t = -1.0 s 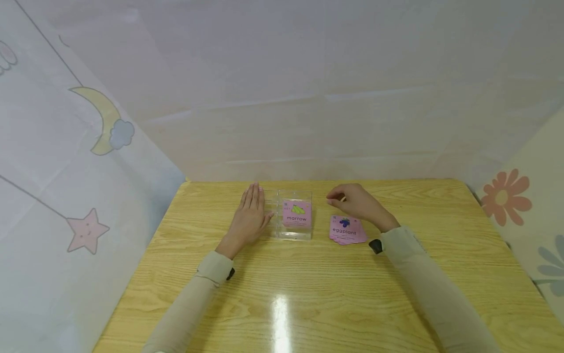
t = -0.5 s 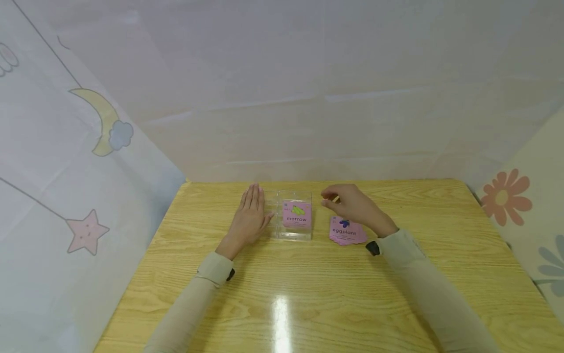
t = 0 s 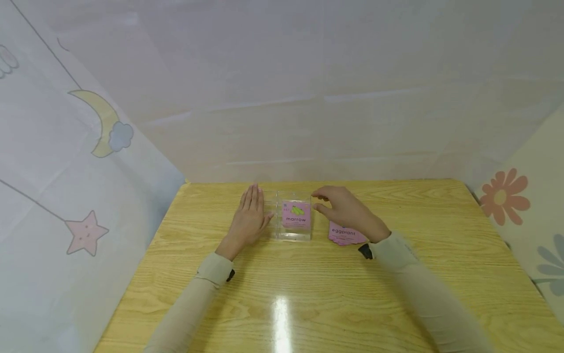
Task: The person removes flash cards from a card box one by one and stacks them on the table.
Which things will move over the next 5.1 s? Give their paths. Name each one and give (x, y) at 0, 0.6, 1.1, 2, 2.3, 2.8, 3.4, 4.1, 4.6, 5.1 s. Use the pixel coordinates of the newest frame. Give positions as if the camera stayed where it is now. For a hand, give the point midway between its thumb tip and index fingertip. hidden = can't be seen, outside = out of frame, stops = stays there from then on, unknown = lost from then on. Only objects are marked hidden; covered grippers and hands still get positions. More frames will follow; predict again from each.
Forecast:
right hand: (319, 202) (306, 205) (303, 208) (298, 211) stops

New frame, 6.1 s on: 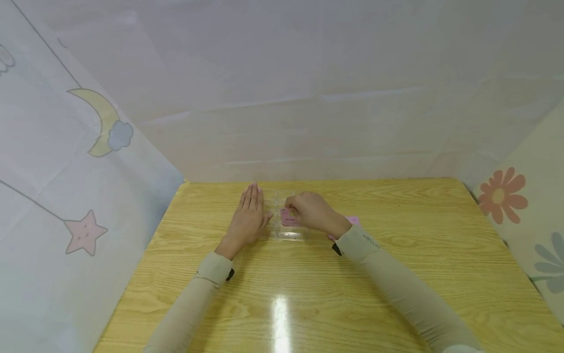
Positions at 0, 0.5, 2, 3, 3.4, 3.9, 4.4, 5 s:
pink marrow flash card: (290, 217) (290, 214) (296, 209) (302, 207) (310, 208) (320, 213) (327, 218) (333, 222)
right hand: (294, 210) (293, 209) (299, 198) (308, 195) (317, 194) (327, 198) (331, 202) (337, 206)

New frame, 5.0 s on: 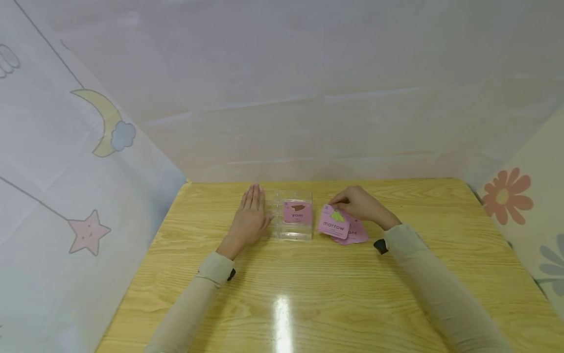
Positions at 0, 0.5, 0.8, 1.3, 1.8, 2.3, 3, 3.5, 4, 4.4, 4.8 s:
right hand: (338, 206) (343, 208) (346, 210) (348, 210) (347, 213) (347, 213) (347, 208) (344, 203) (339, 199) (333, 198) (325, 201)

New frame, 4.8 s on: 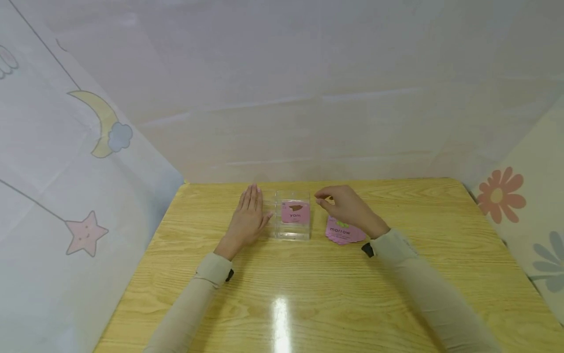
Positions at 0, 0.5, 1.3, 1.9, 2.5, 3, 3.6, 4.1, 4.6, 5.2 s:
pink yam flash card: (295, 213) (295, 213) (295, 213) (295, 213) (295, 213) (295, 213) (295, 213) (295, 213) (284, 215) (285, 216)
right hand: (322, 200) (311, 200) (301, 206) (297, 210) (292, 212) (294, 212) stops

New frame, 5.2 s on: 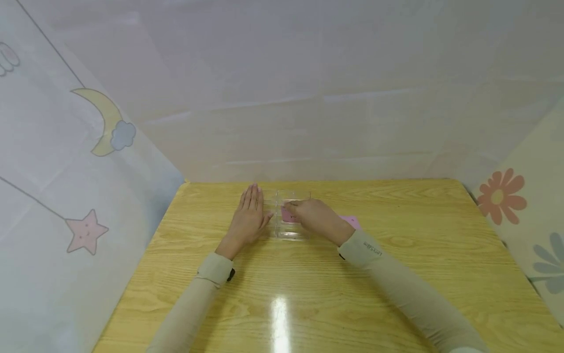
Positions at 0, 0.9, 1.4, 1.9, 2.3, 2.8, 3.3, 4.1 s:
pink yam flash card: (289, 214) (290, 215) (291, 214) (293, 207) (296, 203) (300, 204) (305, 207) (321, 209)
right hand: (298, 210) (296, 213) (296, 213) (298, 206) (301, 202) (309, 196) (313, 197) (330, 196)

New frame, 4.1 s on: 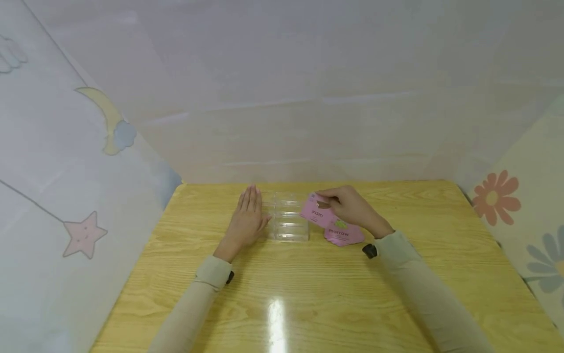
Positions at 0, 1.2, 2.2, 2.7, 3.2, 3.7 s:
pink yam flash card: (318, 211) (337, 221) (339, 225) stops
right hand: (328, 198) (343, 206) (346, 211) stops

